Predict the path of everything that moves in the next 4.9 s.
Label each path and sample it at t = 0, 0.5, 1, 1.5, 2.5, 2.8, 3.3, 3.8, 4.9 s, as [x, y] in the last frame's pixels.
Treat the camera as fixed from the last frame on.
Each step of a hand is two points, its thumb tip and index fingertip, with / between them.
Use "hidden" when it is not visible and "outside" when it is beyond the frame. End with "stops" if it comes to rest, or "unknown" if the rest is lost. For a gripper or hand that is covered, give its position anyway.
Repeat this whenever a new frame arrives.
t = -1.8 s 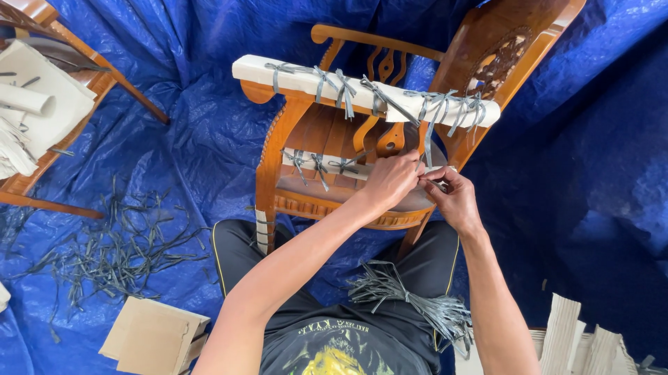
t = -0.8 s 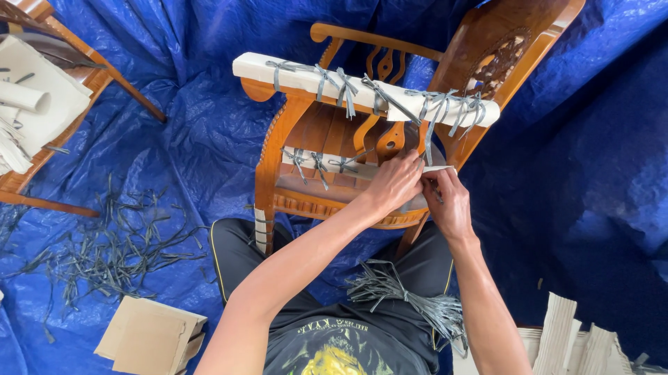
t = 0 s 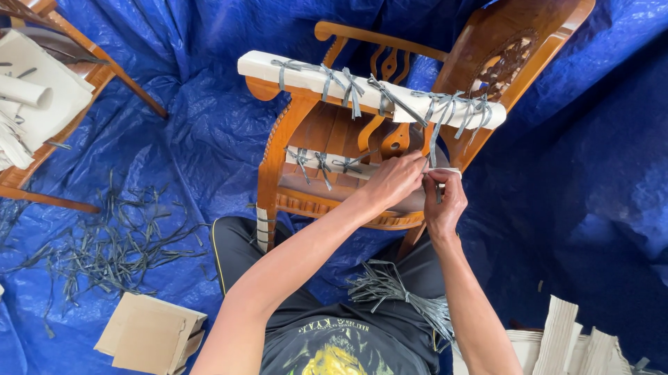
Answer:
bundle of gray plastic ties: [408, 296] [408, 296] [408, 296] [408, 296] [409, 289] [399, 290] [380, 286] [369, 291] [379, 284]
left hand: [418, 175]/[419, 168] [416, 177]/[416, 161] [414, 173]/[414, 160] [378, 232]/[381, 221] [345, 272]/[348, 262] [348, 274]/[348, 261] [355, 270]/[349, 250] [355, 264]/[356, 255] [345, 259]/[347, 253]
right hand: [428, 177]/[434, 176] [437, 185]/[438, 185] [422, 203]/[428, 205] [398, 288]/[424, 270] [425, 307]/[428, 295] [417, 310]/[409, 292] [390, 296]/[396, 299] [379, 297]/[383, 297] [383, 290]/[386, 292]

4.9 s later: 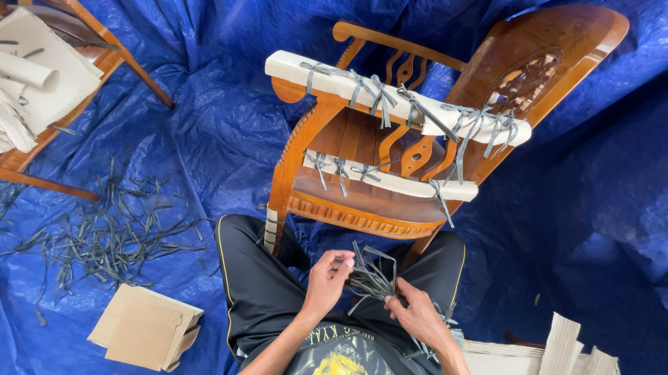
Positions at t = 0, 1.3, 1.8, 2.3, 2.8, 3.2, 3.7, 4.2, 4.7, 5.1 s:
left hand: [350, 262]/[352, 257] [337, 258]/[334, 258] [335, 256]/[333, 252] [327, 254]/[331, 249] [335, 256]/[338, 251] stops
right hand: [387, 296]/[390, 297] [384, 290]/[388, 293] [386, 285]/[391, 282] [387, 286]/[390, 280] [383, 284]/[388, 284] stops

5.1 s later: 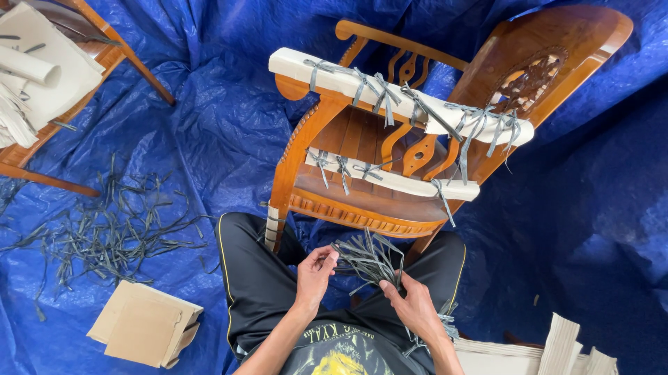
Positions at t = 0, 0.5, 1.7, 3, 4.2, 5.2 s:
bundle of gray plastic ties: [394, 280] [394, 280] [393, 283] [416, 293] [422, 303] [422, 303]
gray plastic tie strip: hidden hidden [339, 259] [318, 241] [302, 241] [334, 261]
left hand: [336, 255]/[336, 250] [336, 255]/[335, 252] [329, 250]/[331, 249] [265, 216]/[266, 216] [271, 220]/[277, 219] [315, 238]/[320, 238]
right hand: [381, 282]/[388, 281] [382, 282]/[388, 280] [382, 284]/[388, 283] [408, 296]/[416, 290] [398, 269]/[403, 254] [358, 271]/[355, 250]

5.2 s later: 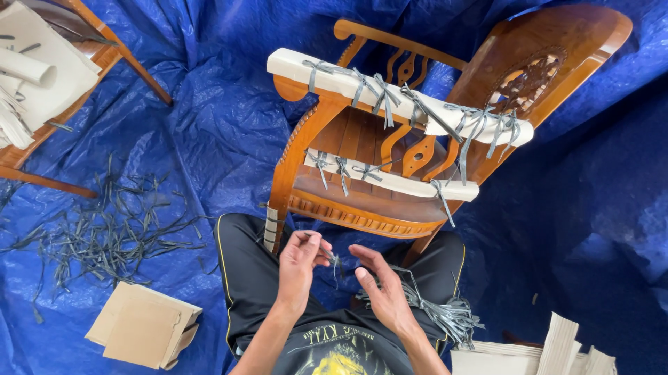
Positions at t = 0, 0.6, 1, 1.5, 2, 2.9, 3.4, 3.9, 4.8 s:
gray plastic tie strip: [334, 260] [345, 262] [354, 252] [362, 248] [343, 257] [346, 258] [345, 257] [347, 255] [341, 255]
left hand: [314, 237]/[319, 238] [315, 238]/[319, 237] [302, 234]/[310, 232] [337, 252]/[346, 254] [351, 262]/[356, 265] [328, 245]/[335, 247] [316, 238]/[322, 241] [293, 229]/[300, 231] [350, 258]/[355, 262]
right hand: [358, 270]/[355, 249] [357, 273]/[354, 286] [366, 265]/[361, 279] [370, 264]/[362, 275] [358, 273]/[356, 281] [358, 272]/[359, 279] [358, 271]/[359, 279] [360, 272]/[360, 278] [356, 274]/[355, 281]

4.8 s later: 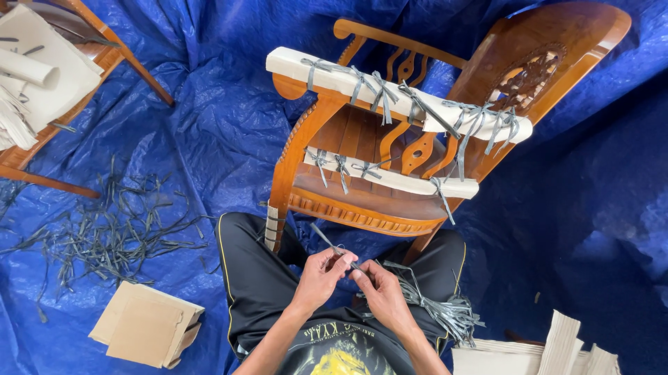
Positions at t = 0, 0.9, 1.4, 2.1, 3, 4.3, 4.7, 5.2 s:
gray plastic tie strip: [340, 253] [342, 259] [348, 253] [347, 259] [349, 265] hidden hidden [425, 221]
left hand: [349, 257]/[354, 261] [314, 238]/[321, 242] [289, 228]/[298, 232] [345, 252]/[350, 256] [340, 252]/[345, 258] [433, 195]/[436, 185] [431, 200]/[441, 183] [440, 181]/[441, 170]
right hand: [355, 272]/[354, 279] [358, 270]/[355, 279] [363, 267]/[359, 276] [356, 271]/[357, 271] [351, 273]/[356, 263] [437, 202]/[430, 204] [439, 189]/[435, 183] [435, 192]/[430, 186]

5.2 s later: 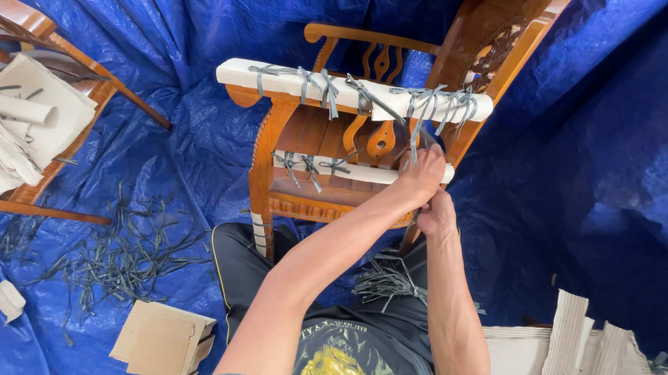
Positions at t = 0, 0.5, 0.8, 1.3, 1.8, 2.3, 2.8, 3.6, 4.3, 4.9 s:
gray plastic tie strip: [421, 210] [424, 209] [433, 190] [446, 176] [442, 157] [446, 175] [439, 184] [427, 199] [448, 170] [429, 188]
left hand: [432, 169]/[432, 158] [429, 169]/[432, 163] [428, 173]/[436, 160] [434, 170]/[436, 166] [425, 180]/[428, 178] [426, 176]/[433, 160] [427, 174]/[430, 159] [433, 166]/[436, 159] [443, 169]/[445, 165] [444, 158]/[440, 153]
right hand: [429, 181]/[422, 176] [426, 184]/[420, 184] [430, 188]/[424, 192] [450, 175]/[449, 179] [449, 139]/[444, 140] [475, 167]/[471, 164] [423, 174]/[414, 165] [430, 200]/[431, 201] [462, 164]/[458, 174] [442, 178]/[439, 178]

